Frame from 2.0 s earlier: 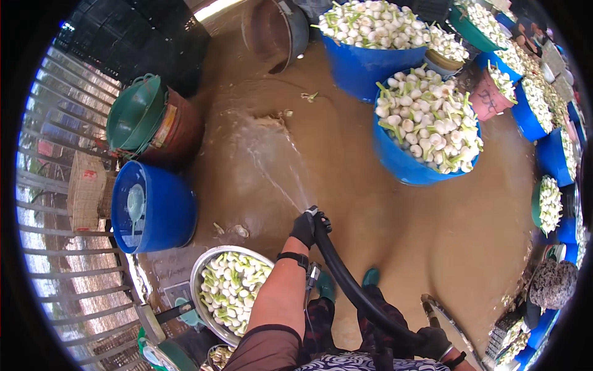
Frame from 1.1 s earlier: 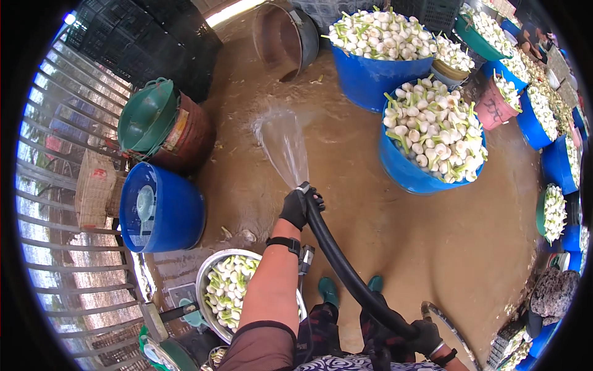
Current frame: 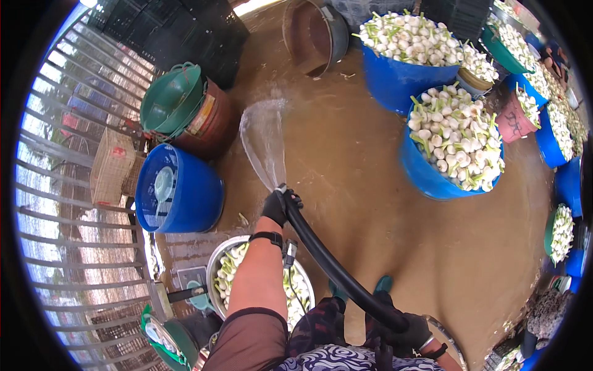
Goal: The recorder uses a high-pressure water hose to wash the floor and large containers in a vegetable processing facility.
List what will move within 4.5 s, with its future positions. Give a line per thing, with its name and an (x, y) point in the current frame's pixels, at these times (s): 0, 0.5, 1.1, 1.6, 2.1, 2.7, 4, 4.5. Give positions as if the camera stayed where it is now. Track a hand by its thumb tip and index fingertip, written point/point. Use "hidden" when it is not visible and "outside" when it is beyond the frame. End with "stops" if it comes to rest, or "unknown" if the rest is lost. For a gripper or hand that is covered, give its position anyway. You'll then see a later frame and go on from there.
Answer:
black water hose: (335, 273) (366, 310) (363, 302) (370, 277) (353, 194) (317, 157) (245, 90) (250, 90)
left hand: (284, 186)/(288, 191) (309, 256)/(312, 259) (304, 237)/(307, 242) (314, 182)/(318, 191) (291, 112)/(295, 118) (279, 99)/(280, 103) (237, 63)/(237, 66) (237, 57)/(238, 60)
right hand: (389, 334)/(392, 323) (430, 350)/(438, 338) (427, 342)/(430, 330) (424, 333)/(428, 326) (406, 297)/(426, 285) (364, 235)/(381, 226) (260, 117)/(270, 121) (283, 136)/(295, 135)

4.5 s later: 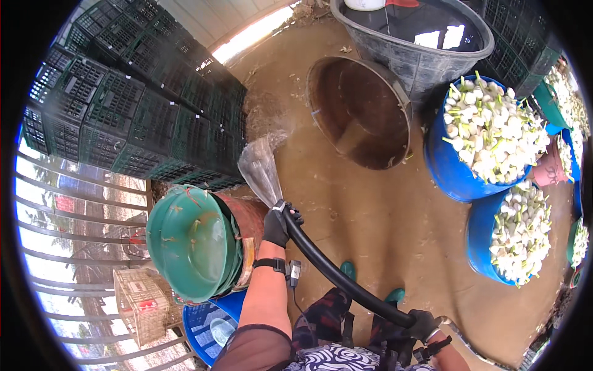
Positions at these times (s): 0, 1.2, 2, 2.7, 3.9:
black water hose: (338, 278) (367, 305) (354, 294) (403, 307) (465, 271)
left hand: (282, 200)/(287, 205) (306, 234)/(311, 239) (292, 215)/(298, 221) (352, 216)/(357, 224) (447, 178)/(445, 180)
right hand: (401, 334)/(408, 321) (426, 350)/(433, 339) (412, 347)/(422, 333) (440, 361)/(446, 347) (460, 326)/(462, 328)

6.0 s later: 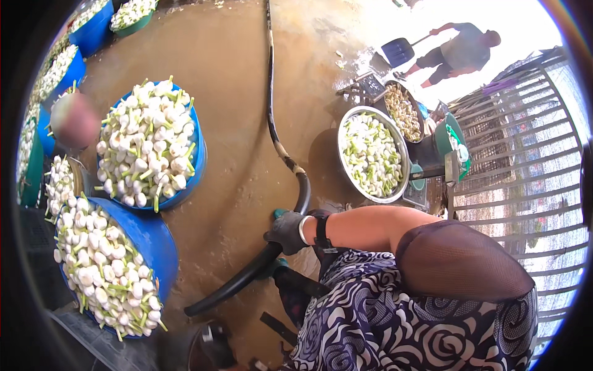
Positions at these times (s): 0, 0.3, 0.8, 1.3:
black water hose: (243, 278) (228, 283) (231, 268) (226, 259)
large gray tub with brown interior: (190, 348) (201, 363) stops
left hand: (220, 329)/(222, 329) outside outside outside
right hand: (289, 247)/(277, 242) (273, 243)/(265, 239) (291, 234)/(287, 220) (292, 223)/(282, 210)

